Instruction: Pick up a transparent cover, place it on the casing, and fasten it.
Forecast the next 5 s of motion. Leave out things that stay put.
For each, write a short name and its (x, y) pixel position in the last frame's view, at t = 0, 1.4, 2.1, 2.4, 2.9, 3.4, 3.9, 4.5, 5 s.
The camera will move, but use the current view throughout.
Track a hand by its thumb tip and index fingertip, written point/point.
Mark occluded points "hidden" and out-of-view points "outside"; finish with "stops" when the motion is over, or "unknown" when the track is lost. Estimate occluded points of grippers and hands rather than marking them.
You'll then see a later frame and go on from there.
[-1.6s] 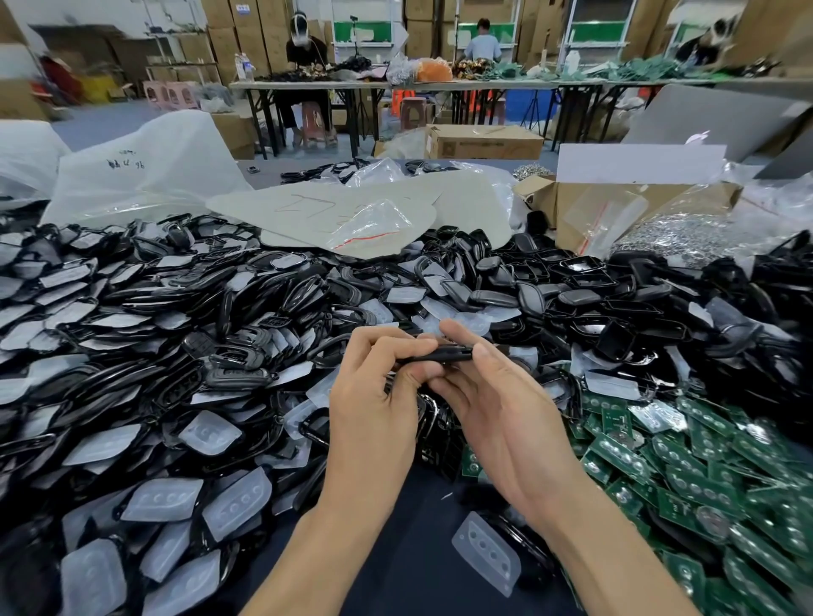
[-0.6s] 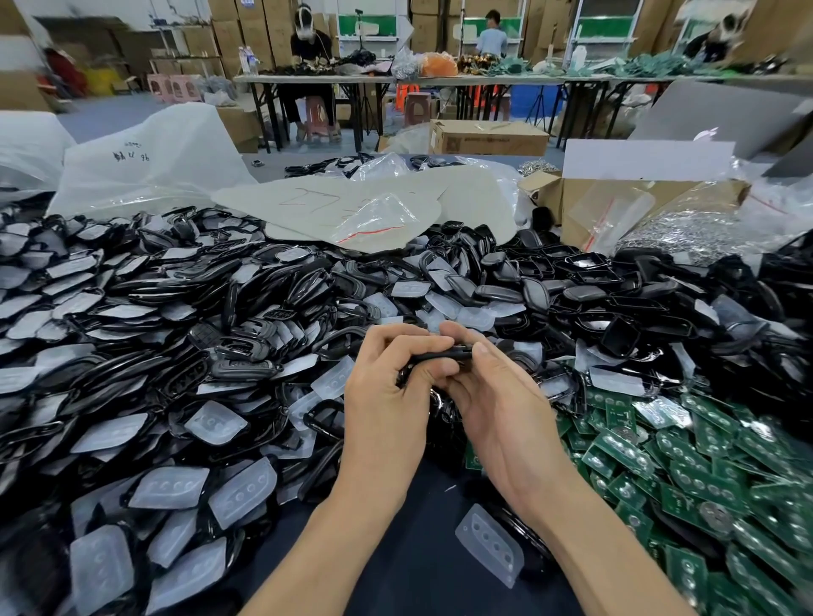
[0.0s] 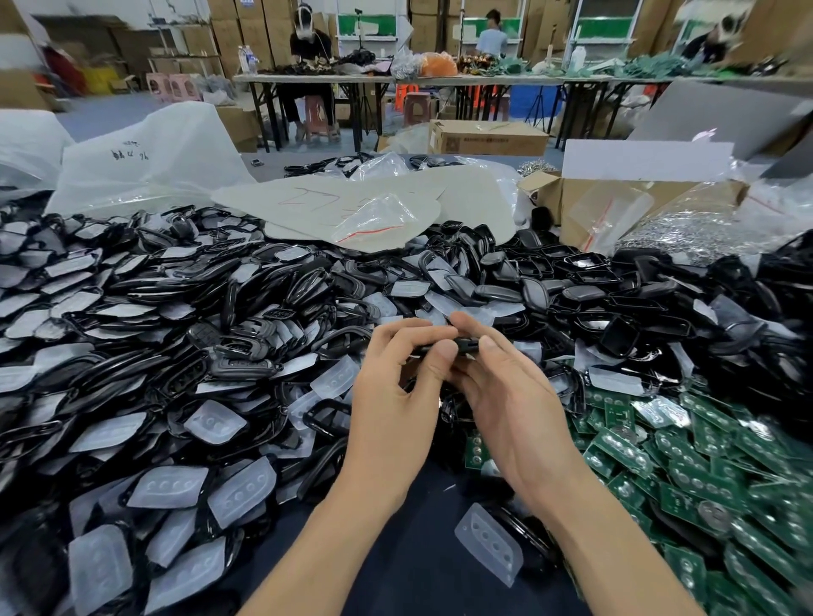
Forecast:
left hand: (448, 342)/(461, 329) (451, 346)/(469, 332) (450, 345)/(469, 336) (429, 347)/(457, 331) (436, 340)/(459, 331) (447, 341)/(471, 330) (426, 337)/(444, 329) (466, 356)/(463, 337) (454, 358)/(464, 336)
right hand: (477, 341)/(447, 319) (457, 348)/(471, 356) (454, 350)/(466, 356) (483, 342)/(485, 346) (478, 345)/(481, 347) (461, 351)/(471, 357) (463, 344)/(468, 349) (478, 340)/(479, 338) (470, 353)/(484, 349)

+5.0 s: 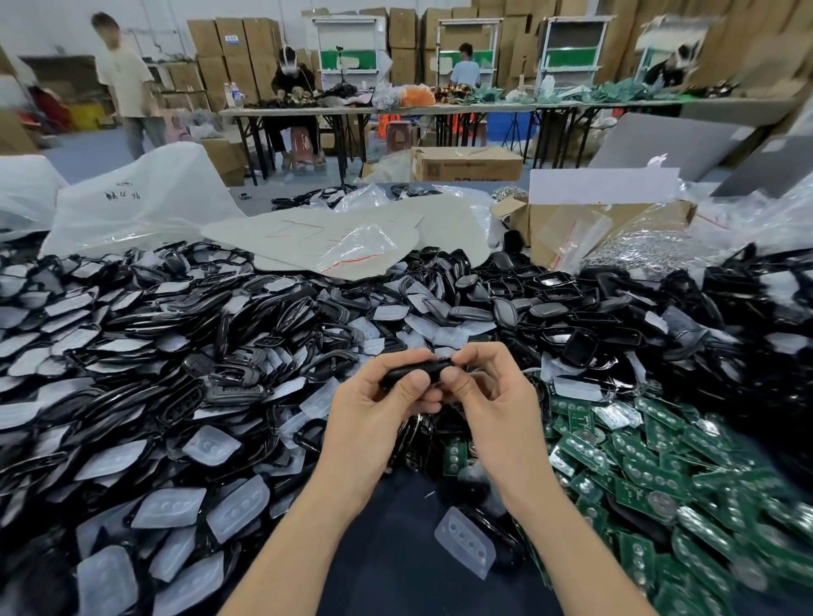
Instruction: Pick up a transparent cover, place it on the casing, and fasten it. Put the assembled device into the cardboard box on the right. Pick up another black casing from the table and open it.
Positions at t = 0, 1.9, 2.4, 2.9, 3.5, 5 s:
left hand: (425, 374)/(434, 354) (521, 398)/(555, 384) (397, 390)/(389, 371) (387, 355)/(394, 347) (443, 313)/(452, 298) (377, 327)/(388, 327)

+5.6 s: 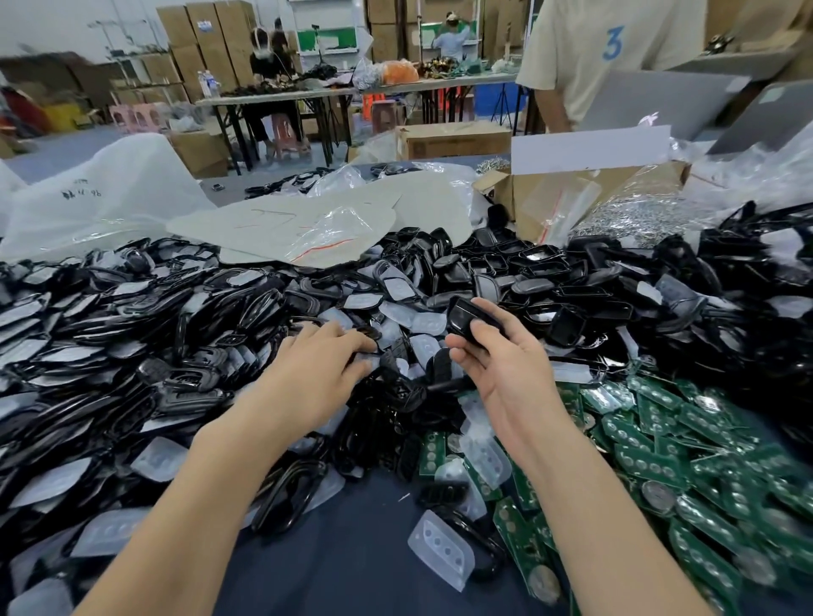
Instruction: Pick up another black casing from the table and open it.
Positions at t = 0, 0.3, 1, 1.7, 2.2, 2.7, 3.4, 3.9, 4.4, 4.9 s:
black key fob back casing: (474, 321) (475, 324) (467, 333) (478, 327) (460, 322) (444, 329) (440, 329) (433, 330) (424, 332) (410, 336)
green circuit board: (432, 455) (432, 455) (432, 455) (440, 456) (398, 334) (382, 346) (350, 327) (370, 326) (382, 343) (395, 340)
left hand: (370, 354)/(377, 338) (378, 361)/(387, 343) (365, 348)/(372, 337) (448, 464)/(450, 438) (377, 322)/(392, 337) (362, 335)/(390, 342) (363, 331)/(362, 332) (375, 329)/(394, 327) (371, 331)/(370, 314) (378, 337)/(375, 326)
right hand: (472, 322)/(467, 301) (473, 327)/(469, 302) (467, 334)/(453, 308) (482, 328)/(468, 304) (464, 327)/(454, 301) (453, 346)/(438, 305) (453, 341)/(434, 306) (449, 336)/(433, 304) (435, 341)/(420, 309) (421, 349)/(404, 313)

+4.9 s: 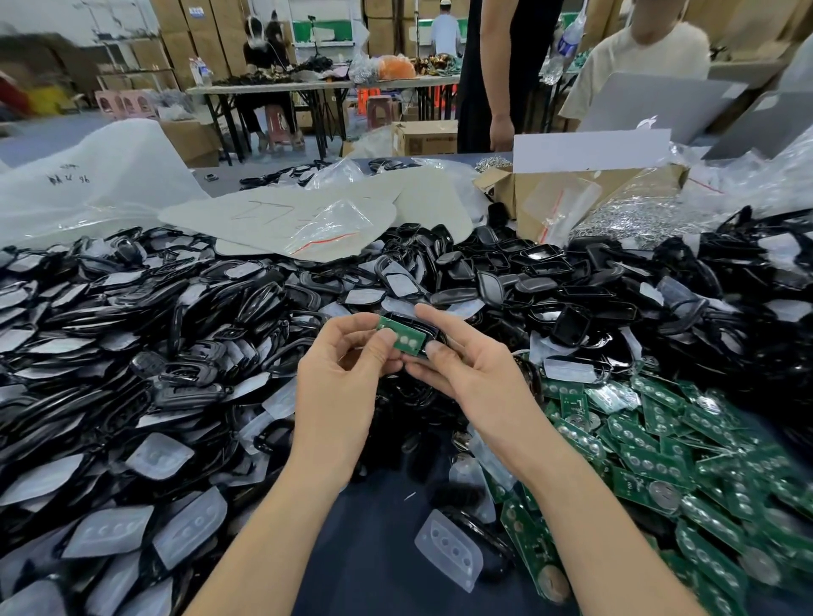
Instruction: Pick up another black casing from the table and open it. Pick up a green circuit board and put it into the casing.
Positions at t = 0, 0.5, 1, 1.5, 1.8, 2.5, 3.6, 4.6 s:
black key fob back casing: (417, 333) (416, 331) (414, 335) (412, 336) (414, 338) (423, 350) (489, 322) (447, 379)
green circuit board: (401, 337) (407, 336) (409, 339) (407, 341) (409, 342) (420, 352) (490, 319) hidden
black key fob button cover with translucent pad: hidden hidden hidden hidden hidden hidden (400, 273) (412, 337)
left hand: (384, 334)/(382, 322) (389, 334)/(384, 326) (392, 334)/(387, 330) (390, 335)/(385, 330) (395, 335)/(386, 333) (403, 349)/(407, 335) (406, 288)/(388, 298) (415, 354)/(409, 361)
right hand: (427, 346)/(411, 310) (426, 348)/(411, 310) (424, 348)/(409, 308) (420, 347)/(403, 312) (416, 350)/(403, 318) (404, 356)/(401, 333) (486, 313)/(487, 300) (427, 326)/(416, 332)

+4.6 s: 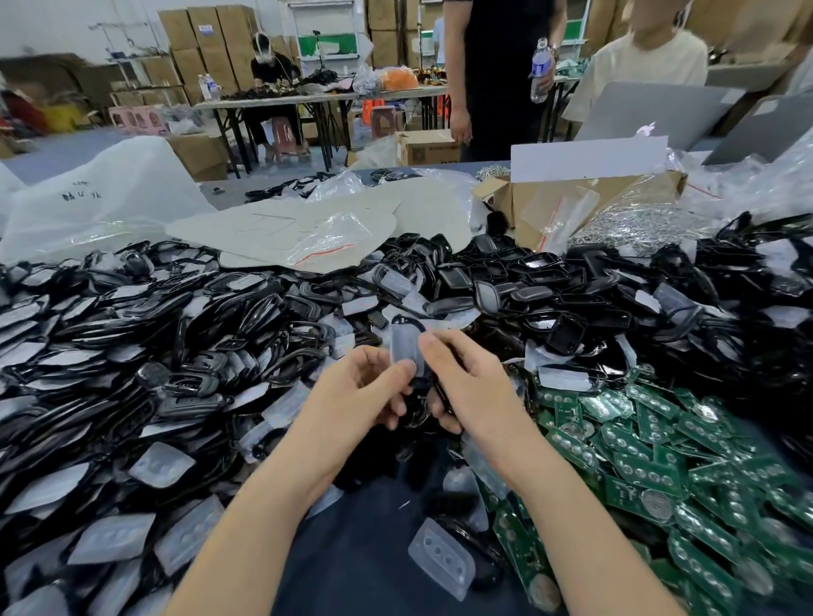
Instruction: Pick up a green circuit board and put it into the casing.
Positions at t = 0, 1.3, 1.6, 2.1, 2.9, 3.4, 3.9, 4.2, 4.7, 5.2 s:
black key fob back casing: (441, 389) (441, 399) (442, 399) (441, 391) (436, 392) hidden hidden hidden (462, 399) (459, 398)
left hand: (410, 363)/(404, 370) (408, 350)/(413, 353) (402, 353)/(410, 348) (385, 346)/(412, 334) (384, 349)/(408, 333) (388, 348)/(410, 336) (384, 358)/(403, 356) (368, 368)/(394, 369) (397, 389)/(432, 371) (376, 342)/(389, 329)
right hand: (421, 336)/(410, 342) (416, 336)/(400, 335) (413, 344)/(404, 348) (417, 340)/(412, 351) (419, 338)/(412, 348) (418, 343)/(411, 340) (420, 352)/(418, 347) (422, 350)/(421, 345) stops

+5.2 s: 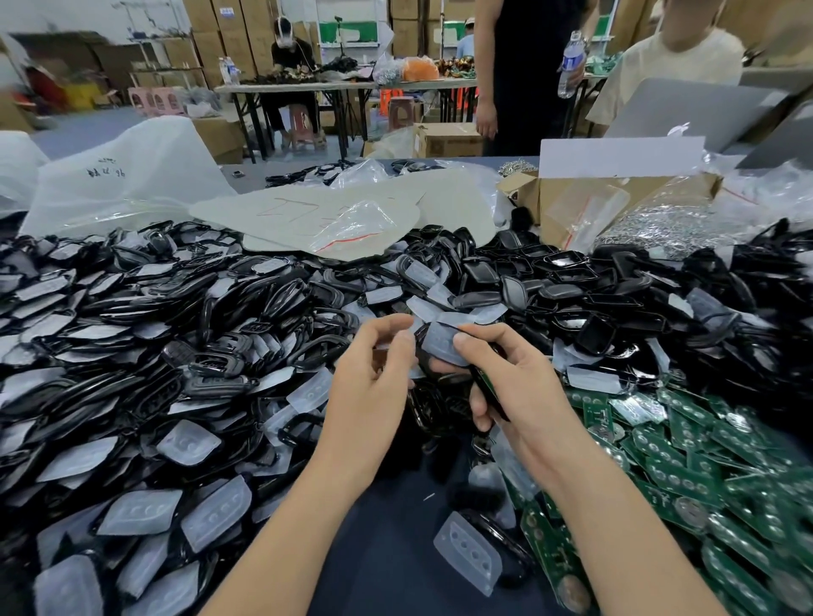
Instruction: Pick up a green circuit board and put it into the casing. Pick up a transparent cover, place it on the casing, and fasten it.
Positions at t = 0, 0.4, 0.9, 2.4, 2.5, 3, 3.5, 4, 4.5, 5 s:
left hand: (407, 332)/(420, 319) (430, 340)/(443, 331) (427, 339)/(442, 333) (403, 329)/(431, 325) (398, 328)/(433, 327) (417, 340)/(436, 329) (423, 336)/(437, 326) (423, 333)/(437, 321) unknown
right hand: (455, 336)/(453, 333) (451, 332)/(440, 331) (442, 340)/(436, 333) (453, 337)/(435, 324) (456, 336)/(438, 323) stops

